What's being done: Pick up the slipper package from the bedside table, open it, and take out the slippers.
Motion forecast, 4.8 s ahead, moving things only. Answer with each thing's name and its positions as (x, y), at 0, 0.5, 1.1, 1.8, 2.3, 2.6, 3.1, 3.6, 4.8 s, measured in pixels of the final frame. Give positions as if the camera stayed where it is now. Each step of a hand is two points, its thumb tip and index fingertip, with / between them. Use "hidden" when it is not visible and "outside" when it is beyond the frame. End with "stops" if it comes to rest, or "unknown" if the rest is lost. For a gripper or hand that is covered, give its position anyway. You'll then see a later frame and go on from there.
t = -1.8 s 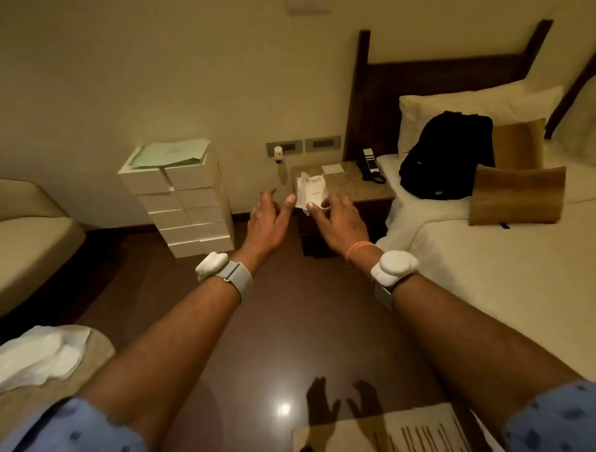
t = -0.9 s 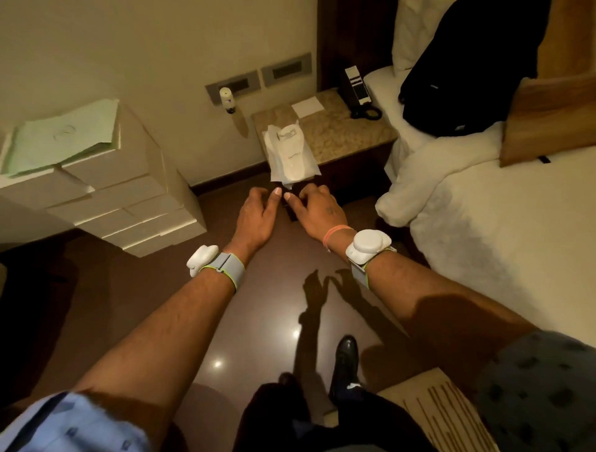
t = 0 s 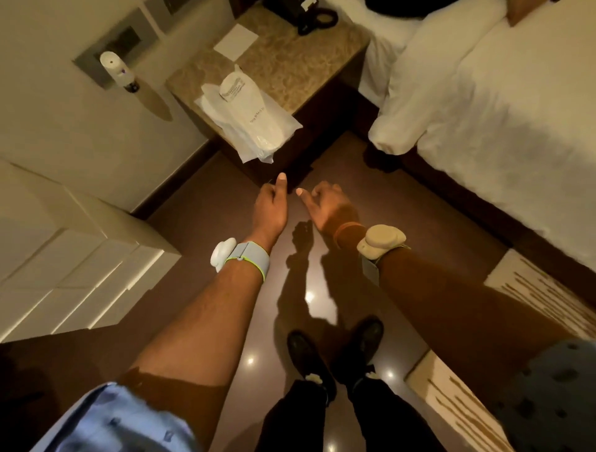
translucent plastic slipper bag: (251, 114) (251, 114) (256, 118) (339, 144) (396, 192) (411, 217) (403, 239) (400, 233) (391, 221)
left hand: (282, 175)/(287, 196) (273, 151)/(279, 164) (277, 147)/(280, 149) (348, 164)/(347, 166) (395, 210)/(394, 209) (404, 228)/(405, 227) (406, 250)/(410, 248) (401, 244)/(404, 240) (396, 231)/(398, 228)
right hand: (300, 189)/(313, 199) (287, 153)/(286, 162) (284, 135)/(281, 147) (347, 169)/(351, 166) (395, 212)/(403, 212) (405, 233)/(408, 231) (420, 247)/(417, 247) (410, 250)/(412, 245) (407, 240)/(409, 239)

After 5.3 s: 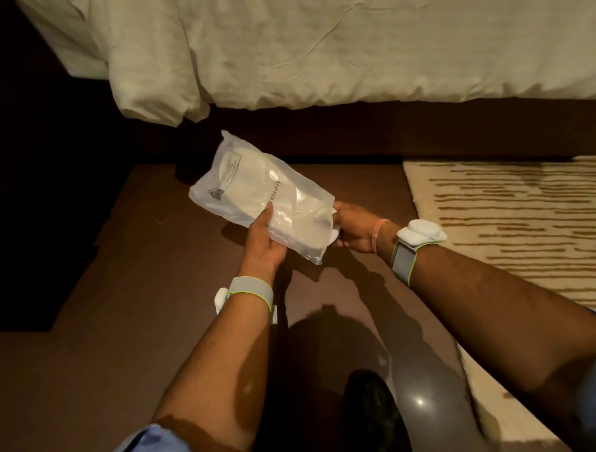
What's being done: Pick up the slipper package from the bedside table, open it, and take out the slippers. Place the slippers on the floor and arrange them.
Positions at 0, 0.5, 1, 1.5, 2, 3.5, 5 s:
translucent plastic slipper bag: (265, 196) (225, 201) (195, 330) (177, 336) stops
white slipper: (275, 200) (290, 201) (332, 220) (305, 232) (314, 214) (312, 229) (312, 223)
white slipper: hidden hidden hidden hidden (316, 235) (347, 234) (346, 227)
left hand: (278, 205)/(282, 199) (216, 209)/(230, 208) (178, 323)/(182, 333) (262, 218)/(275, 234) (307, 205)/(319, 208) (317, 241)/(323, 225) (320, 222)/(312, 214)
right hand: (315, 223)/(309, 209) (339, 200)/(327, 191) (356, 162)/(352, 172) (315, 169)/(318, 182) (308, 188)/(313, 205) (345, 236)/(340, 230) (336, 214)/(340, 204)

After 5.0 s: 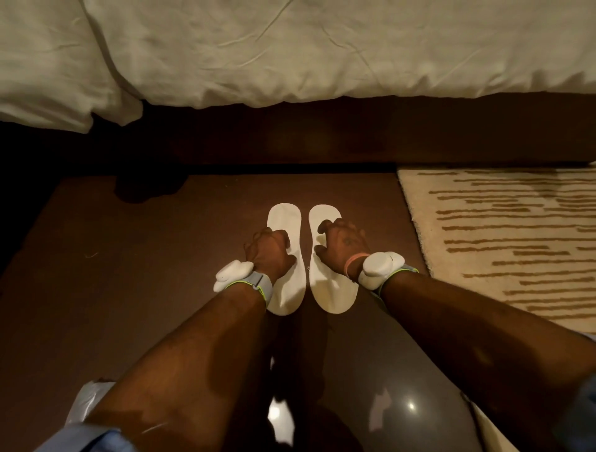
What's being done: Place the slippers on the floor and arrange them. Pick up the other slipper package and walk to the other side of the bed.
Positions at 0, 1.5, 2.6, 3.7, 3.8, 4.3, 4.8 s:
white slipper: (285, 258) hidden (272, 256) (272, 256) hidden hidden hidden

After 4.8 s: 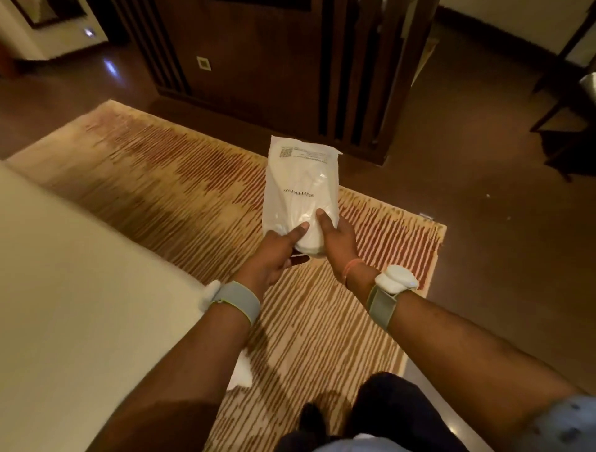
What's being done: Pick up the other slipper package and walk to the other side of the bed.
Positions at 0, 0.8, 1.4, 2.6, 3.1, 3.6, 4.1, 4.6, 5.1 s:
translucent plastic slipper bag: (302, 193) (270, 35) (171, 0) outside outside outside outside outside outside
left hand: (307, 227)/(302, 226) (276, 69)/(271, 82) (181, 28)/(176, 37) outside/(36, 5) outside outside outside outside outside
right hand: (320, 212)/(319, 212) (280, 60)/(280, 65) (183, 24)/(187, 32) outside outside outside outside outside outside

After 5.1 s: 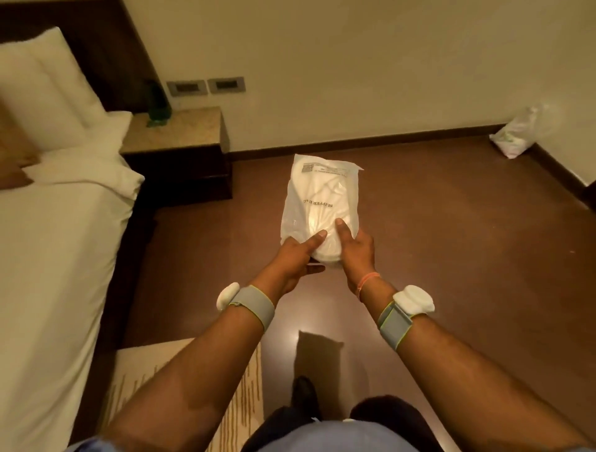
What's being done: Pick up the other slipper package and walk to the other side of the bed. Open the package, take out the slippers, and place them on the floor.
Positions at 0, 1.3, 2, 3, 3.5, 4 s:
translucent plastic slipper bag: (320, 207) (185, 112) (165, 184) (185, 251) (190, 252) (187, 261)
left hand: (326, 233)/(320, 234) (202, 129)/(198, 133) (184, 197)/(182, 201) (187, 261)/(187, 266) (179, 274)/(183, 278) (184, 271)/(179, 277)
right hand: (339, 220)/(336, 222) (200, 124)/(200, 131) (179, 194)/(179, 197) (182, 250)/(187, 253) (192, 256)/(185, 260) (195, 256)/(195, 263)

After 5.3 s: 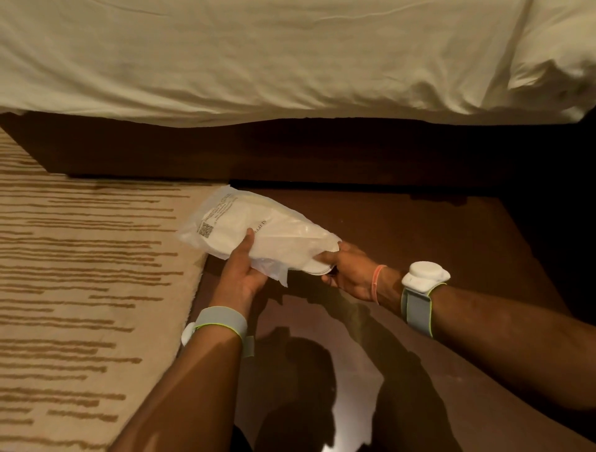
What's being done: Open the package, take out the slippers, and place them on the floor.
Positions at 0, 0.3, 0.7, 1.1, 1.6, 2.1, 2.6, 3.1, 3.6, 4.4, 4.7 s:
translucent plastic slipper bag: (259, 233) (240, 229) (151, 325) (106, 369) stops
white slipper: (272, 238) (280, 231) (318, 240) (324, 246) (340, 253) (330, 251) (345, 245) (334, 248) (337, 236) (314, 257) (320, 267)
white slipper: hidden hidden hidden hidden hidden hidden hidden hidden (332, 264) (358, 253) (364, 255)
left hand: (262, 231)/(265, 228) (217, 225)/(231, 222) (118, 314)/(125, 318) (124, 331)/(100, 340) (338, 233)/(322, 235) (318, 229)/(314, 236) (353, 231)/(333, 240) (344, 219)/(327, 233) (346, 224)/(337, 219) (320, 262)/(326, 248) (319, 266)/(334, 257)
right hand: (313, 256)/(313, 246) (325, 238)/(323, 234) (350, 174)/(349, 184) (346, 165)/(345, 180) (355, 206)/(347, 221) (345, 237)/(329, 244) (359, 233)/(346, 239) (345, 230)/(330, 237) (350, 222)/(335, 228) (351, 263)/(349, 243) (352, 260)/(356, 246)

